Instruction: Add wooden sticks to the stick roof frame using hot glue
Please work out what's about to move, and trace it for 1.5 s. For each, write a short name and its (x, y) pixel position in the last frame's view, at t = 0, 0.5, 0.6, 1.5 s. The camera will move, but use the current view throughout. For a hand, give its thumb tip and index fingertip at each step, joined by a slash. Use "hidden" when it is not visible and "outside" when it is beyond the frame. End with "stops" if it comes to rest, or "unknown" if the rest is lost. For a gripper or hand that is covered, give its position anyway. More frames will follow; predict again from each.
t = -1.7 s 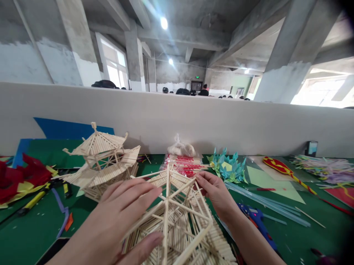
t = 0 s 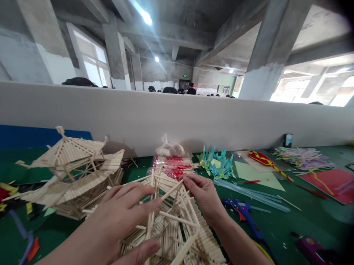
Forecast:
left hand: (153, 237)/(163, 200) (160, 240)/(164, 200) (161, 239)/(164, 199) (156, 237)/(161, 205)

